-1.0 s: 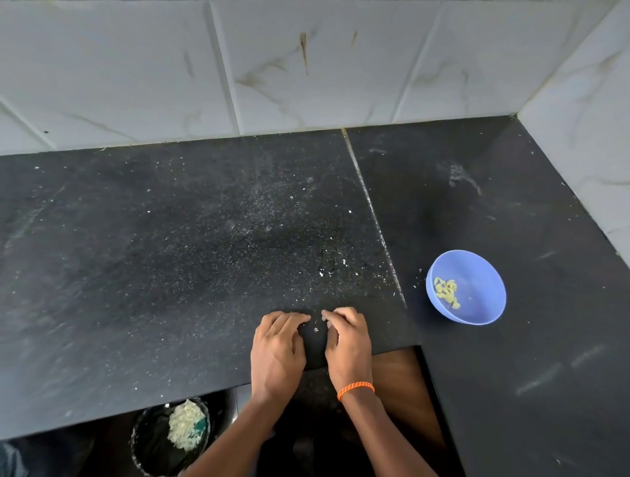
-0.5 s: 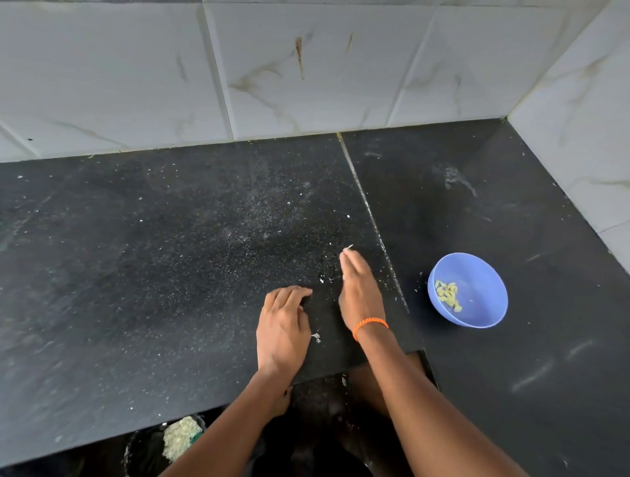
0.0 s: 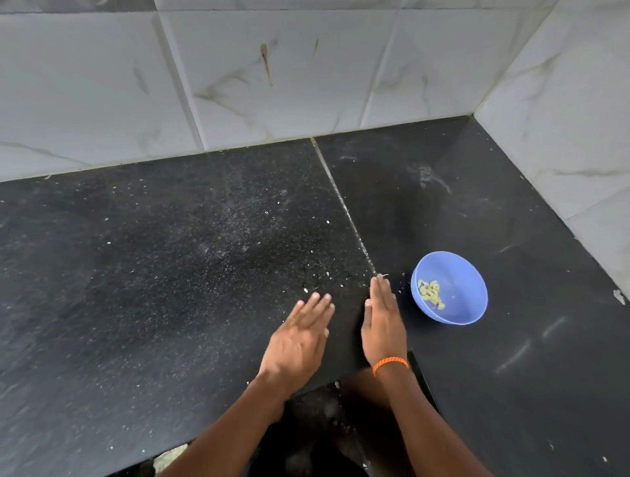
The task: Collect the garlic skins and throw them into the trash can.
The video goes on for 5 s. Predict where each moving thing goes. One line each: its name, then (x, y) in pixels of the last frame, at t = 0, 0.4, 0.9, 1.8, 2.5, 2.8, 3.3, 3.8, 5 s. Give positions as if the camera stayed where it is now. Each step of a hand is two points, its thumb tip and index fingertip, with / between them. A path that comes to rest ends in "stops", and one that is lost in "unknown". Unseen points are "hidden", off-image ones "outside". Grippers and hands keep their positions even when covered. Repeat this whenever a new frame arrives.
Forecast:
bunch of garlic skins: (305, 347) (303, 347) (303, 350) (295, 348) (246, 391) outside outside hidden hidden
left hand: (322, 327)/(331, 305) (276, 318)/(292, 303) (271, 334)/(289, 317) (261, 365)/(271, 346) (230, 408)/(240, 386) outside outside outside (262, 445)/(264, 444)
right hand: (373, 303)/(376, 279) (312, 342)/(299, 324) (318, 347)/(311, 324) (300, 348)/(295, 344) (249, 388)/(249, 390) outside (143, 476)/outside outside (279, 429)/(272, 435)

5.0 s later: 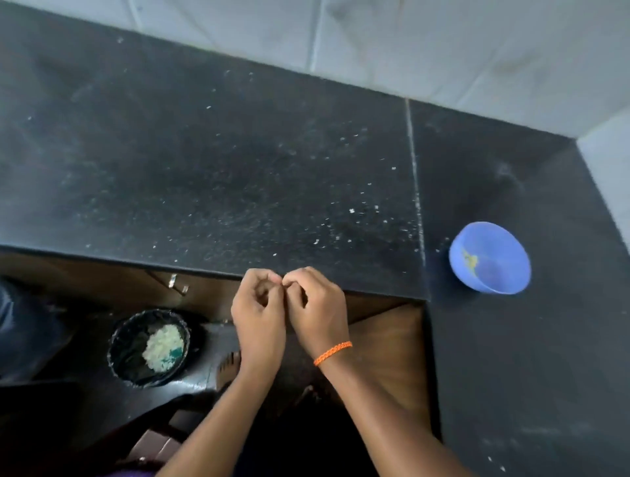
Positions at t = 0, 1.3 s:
left hand: (274, 294)/(280, 286) (476, 239)/(479, 225)
right hand: (296, 284)/(287, 287) (521, 274)/(530, 263)

